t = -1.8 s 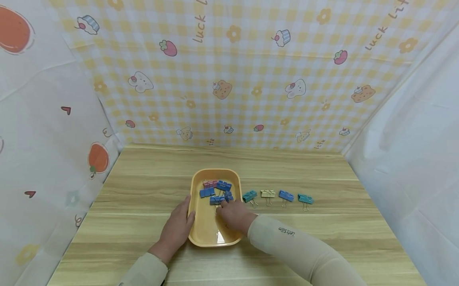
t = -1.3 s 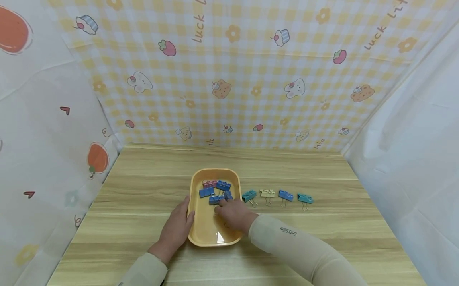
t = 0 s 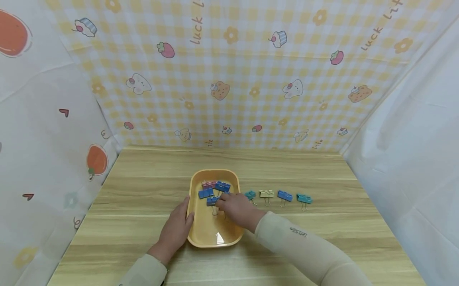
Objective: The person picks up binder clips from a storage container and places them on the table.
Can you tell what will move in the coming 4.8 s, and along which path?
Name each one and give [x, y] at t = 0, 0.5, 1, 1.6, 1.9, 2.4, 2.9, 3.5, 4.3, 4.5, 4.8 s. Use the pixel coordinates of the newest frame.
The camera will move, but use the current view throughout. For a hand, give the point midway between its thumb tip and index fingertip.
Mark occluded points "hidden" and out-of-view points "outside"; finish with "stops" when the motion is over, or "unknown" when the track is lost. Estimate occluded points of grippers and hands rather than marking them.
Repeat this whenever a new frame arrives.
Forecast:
right hand: [218, 210] [221, 206] [228, 199] [244, 191] [252, 189] [265, 185] [278, 183] [290, 183] [308, 186] [311, 189] [315, 195]

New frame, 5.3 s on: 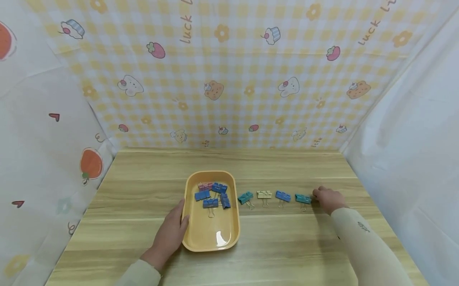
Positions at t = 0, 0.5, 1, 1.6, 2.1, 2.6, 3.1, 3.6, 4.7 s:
right hand: [317, 201] [317, 202] [317, 202] [314, 195] [310, 183] [295, 179] [270, 179] [240, 186] [204, 201]

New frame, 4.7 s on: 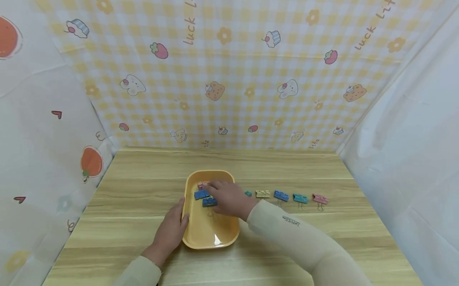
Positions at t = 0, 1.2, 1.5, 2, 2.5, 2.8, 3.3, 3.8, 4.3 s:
right hand: [204, 199] [202, 207] [202, 206] [203, 207] [204, 209] [204, 209] [200, 203] [198, 200] [199, 197]

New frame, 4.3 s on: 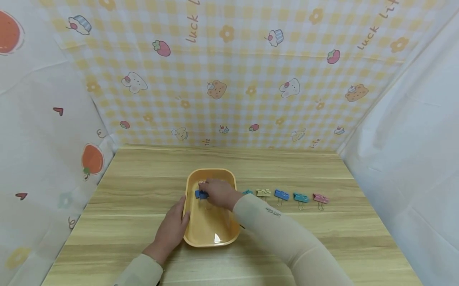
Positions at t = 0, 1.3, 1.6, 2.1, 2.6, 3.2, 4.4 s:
blue binder clip: [204, 195] [230, 186] [235, 188] [244, 193] [247, 202] [248, 212] [245, 218]
right hand: [200, 195] [225, 189] [230, 192] [240, 196] [244, 206] [245, 214] [242, 220]

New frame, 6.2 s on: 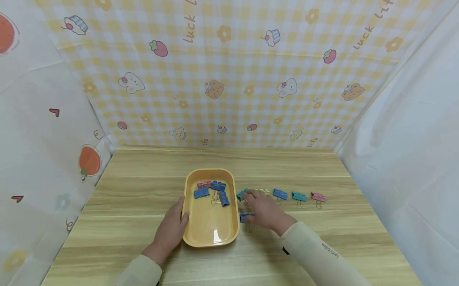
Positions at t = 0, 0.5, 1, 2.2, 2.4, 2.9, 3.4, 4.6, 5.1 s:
right hand: [241, 207] [233, 195] [220, 192] [211, 200] [212, 202] stops

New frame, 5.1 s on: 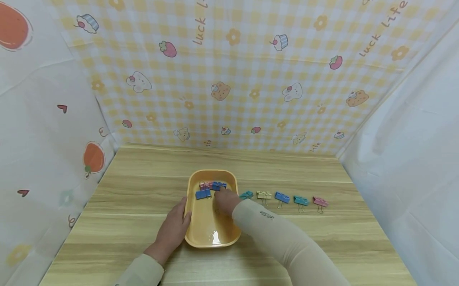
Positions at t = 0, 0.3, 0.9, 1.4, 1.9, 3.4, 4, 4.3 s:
blue binder clip: hidden hidden hidden hidden hidden [242, 196] [250, 200] [255, 201]
right hand: [216, 204] [216, 205] [214, 203] [214, 204] [214, 202] [237, 198] [247, 202] [251, 204]

